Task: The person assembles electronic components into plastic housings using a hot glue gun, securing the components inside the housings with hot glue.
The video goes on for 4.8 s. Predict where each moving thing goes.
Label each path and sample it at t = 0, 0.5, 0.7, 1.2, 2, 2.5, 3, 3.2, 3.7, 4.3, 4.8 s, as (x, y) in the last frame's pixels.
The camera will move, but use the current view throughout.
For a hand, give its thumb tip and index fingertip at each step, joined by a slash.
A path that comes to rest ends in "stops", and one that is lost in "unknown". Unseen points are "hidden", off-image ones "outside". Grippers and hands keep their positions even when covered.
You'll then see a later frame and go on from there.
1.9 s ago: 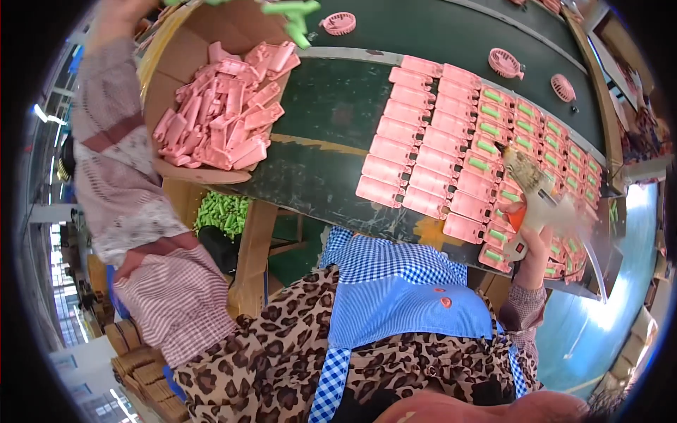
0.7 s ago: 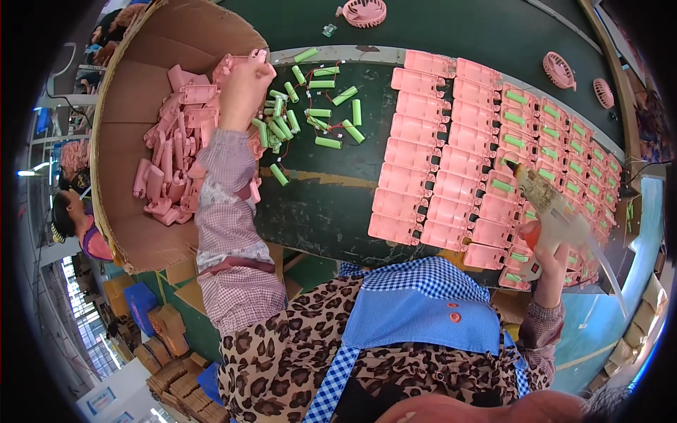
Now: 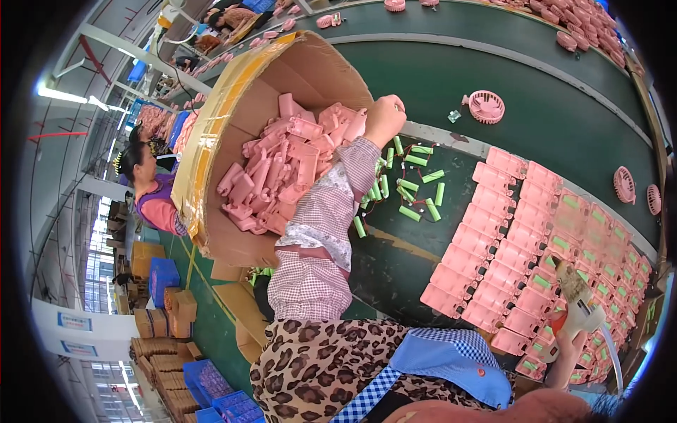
hot glue gun: (578, 305) (578, 329) (578, 335) (557, 350) (548, 336) (547, 350) (547, 344) (547, 346) (552, 353) (554, 353) (558, 354)
green battery with wire: hidden (412, 145) (427, 165) (477, 264) (523, 289) (530, 296) (532, 295) (530, 298) stops
left hand: (399, 114)/(399, 113) (400, 113)/(402, 132) (410, 148)/(420, 147) (473, 250)/(466, 252) (517, 288)/(518, 280) (523, 295)/(529, 287) (522, 293)/(528, 287) (523, 295)/(532, 285) (436, 187)/(434, 185) (396, 185)/(401, 177) (394, 193)/(397, 184)
right hand: (563, 332)/(568, 314) (551, 352)/(566, 326) (552, 359)/(565, 332) (530, 375)/(544, 350) (523, 359)/(534, 341) (521, 367)/(528, 359) (521, 363)/(532, 349) (521, 366)/(532, 350) (529, 372)/(535, 357) (531, 375)/(540, 353) (533, 377)/(542, 355)

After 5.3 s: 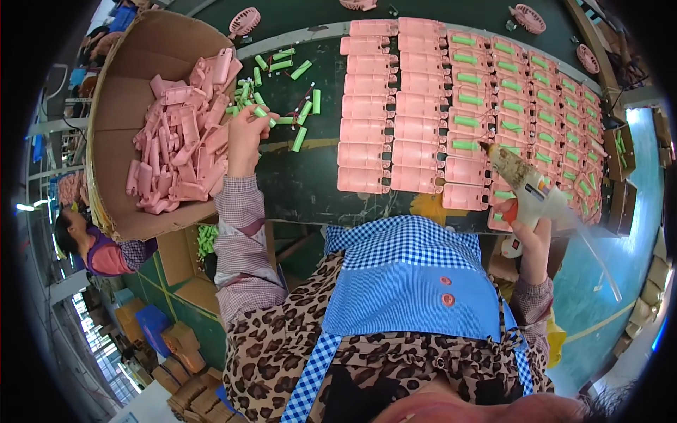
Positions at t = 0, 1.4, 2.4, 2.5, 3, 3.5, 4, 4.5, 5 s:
hot glue gun: (531, 190) (500, 203) (508, 213) (507, 214) (519, 217) (511, 225) (492, 229) (501, 237) (496, 236)
green battery with wire: (259, 112) (412, 146) (463, 166) stops
green battery with wire: (299, 139) (299, 139) (299, 139) (299, 139) (307, 135) (326, 134) (425, 175) (462, 190) (462, 192)
left hand: (266, 115)/(268, 110) (408, 148)/(407, 144) (457, 171)/(457, 161) (456, 171)/(457, 160) (308, 134)/(306, 126) (312, 129)/(321, 124) (419, 175)/(422, 169) (453, 195)/(455, 182) (450, 195)/(453, 187)
right hand: (519, 221)/(509, 202) (487, 236)/(490, 210) (491, 239)/(501, 215) (488, 244)/(496, 222) (501, 248)/(505, 219) (494, 257)/(499, 230) (479, 261)/(485, 235) (486, 265)/(490, 246) (481, 265)/(489, 247)

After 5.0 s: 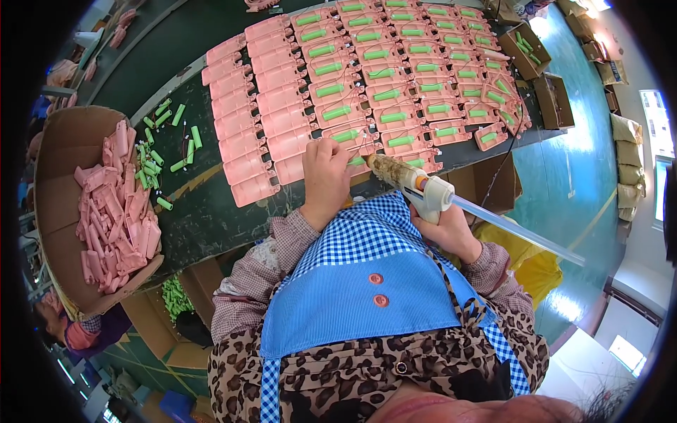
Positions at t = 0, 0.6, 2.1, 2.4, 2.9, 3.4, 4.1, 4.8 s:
hot glue gun: (417, 187) (422, 187) (463, 81) (439, 67) (321, 0) (292, 27) (379, 10) (328, 13)
green battery with wire: hidden hidden (118, 177) (138, 151) (175, 100) (216, 53) (222, 57) (223, 63)
left hand: (351, 169)/(348, 160) (323, 161)/(317, 150) (142, 166)/(141, 156) (154, 156)/(150, 148) (187, 110)/(188, 105) (212, 73)/(213, 69) (214, 73)/(213, 70) (217, 78)/(217, 72)
right hand: (414, 223)/(415, 202) (419, 225)/(414, 204) (483, 120)/(456, 94) (469, 105)/(447, 84) (337, 40)/(325, 33) (307, 59)/(303, 50) (405, 43)/(391, 36) unknown

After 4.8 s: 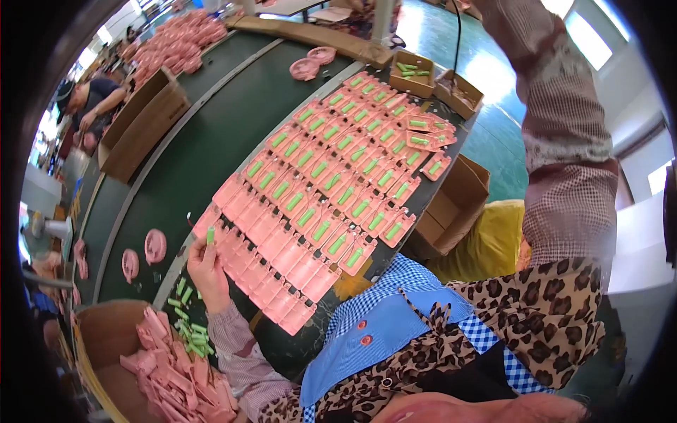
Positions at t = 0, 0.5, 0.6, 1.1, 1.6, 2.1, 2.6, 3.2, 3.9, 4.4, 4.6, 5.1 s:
hot glue gun: (266, 148) (242, 169) (241, 164) (242, 156) (250, 149) (247, 148) (250, 148) (263, 145) (226, 166) (236, 155) (237, 160) (241, 164)
green battery with wire: (210, 237) (185, 217) (186, 209) (195, 190) (214, 175) (223, 175) (207, 189) stops
green battery with wire: hidden hidden hidden hidden hidden hidden hidden (193, 267) (240, 227) (254, 230) (263, 231) (267, 241)
left hand: (210, 242)/(206, 236) (196, 217)/(194, 214) (196, 209)/(195, 206) (205, 187)/(202, 189) (224, 173)/(218, 173) (226, 175)/(223, 174) (166, 220)/(159, 217) (195, 272)/(192, 268) (236, 238)/(235, 228) (261, 237)/(253, 228) (273, 239)/(261, 232) (272, 247)/(265, 241)
right hand: outside (271, 206)/(265, 187) (265, 197)/(259, 181) (267, 186)/(262, 172) (277, 181)/(269, 171) (272, 180)/(267, 171) (276, 180)/(268, 173) (287, 175)/(276, 162) (263, 207)/(237, 187) (265, 187)/(250, 175) (266, 192)/(250, 180) (270, 198)/(252, 182)

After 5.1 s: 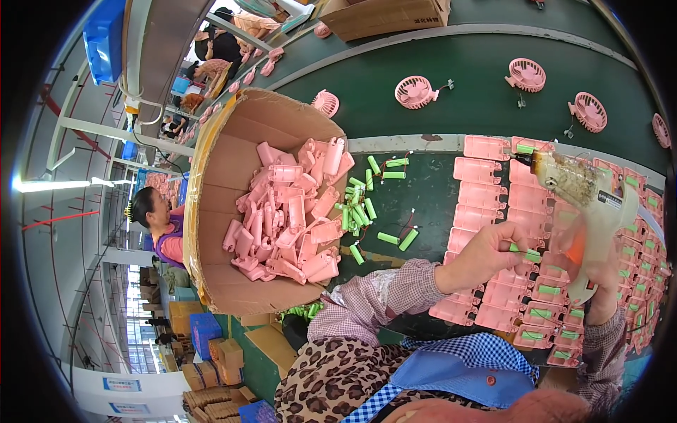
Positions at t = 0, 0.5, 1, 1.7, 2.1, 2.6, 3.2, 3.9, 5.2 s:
hot glue gun: (594, 201) (602, 199) (588, 214) (572, 229) (594, 221) (582, 214) (565, 196) (580, 207) (583, 213)
green battery with wire: (525, 253) (521, 262) (525, 280) (527, 285) (526, 296) (497, 260) (496, 170) (531, 171) (525, 173)
left hand: (521, 260)/(524, 252) (514, 264)/(513, 254) (517, 278)/(517, 267) (519, 280)/(521, 269) (517, 297)/(514, 284) (489, 274)/(472, 265) (493, 175)/(492, 168) (521, 171)/(520, 163) (374, 167)/(373, 158)
right hand: (591, 264)/(577, 215) (596, 261)/(586, 211) (583, 278)/(569, 225) (573, 296)/(555, 244) (590, 290)/(574, 241) (571, 269)/(563, 227) (552, 239)/(553, 222) (562, 250)/(565, 229) (569, 255)/(569, 232)

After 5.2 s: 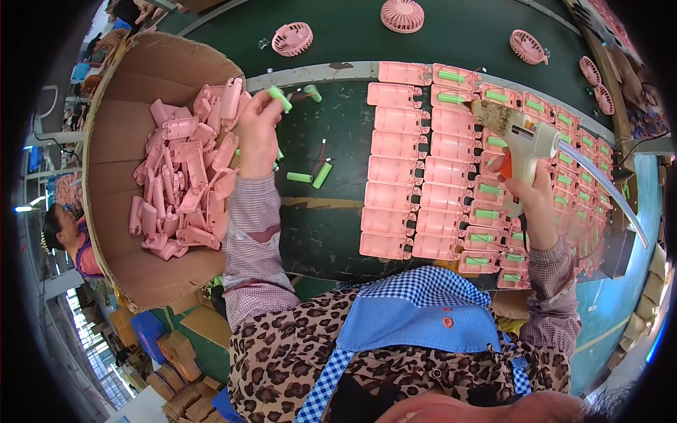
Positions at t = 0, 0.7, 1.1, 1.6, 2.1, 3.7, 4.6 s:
hot glue gun: (523, 140) (501, 147) (507, 149) (515, 155) (510, 157) (626, 247) (624, 267)
green battery with wire: (279, 98) (383, 94) (441, 112) (456, 121) stops
pink housing with battery: hidden hidden hidden hidden (489, 5) (523, 19) (546, 79)
left hand: (279, 100)/(277, 91) (381, 106)/(384, 93) (439, 117)/(436, 108) (445, 124)/(446, 117) (444, 124)/(444, 115) (507, 5)/(503, 6) (512, 24)/(507, 31)
right hand: (511, 179)/(507, 157) (491, 193)/(486, 169) (493, 192)/(496, 177) (496, 196)/(498, 179) (494, 201)/(496, 184) (616, 263)/(618, 244) (620, 273)/(618, 267)

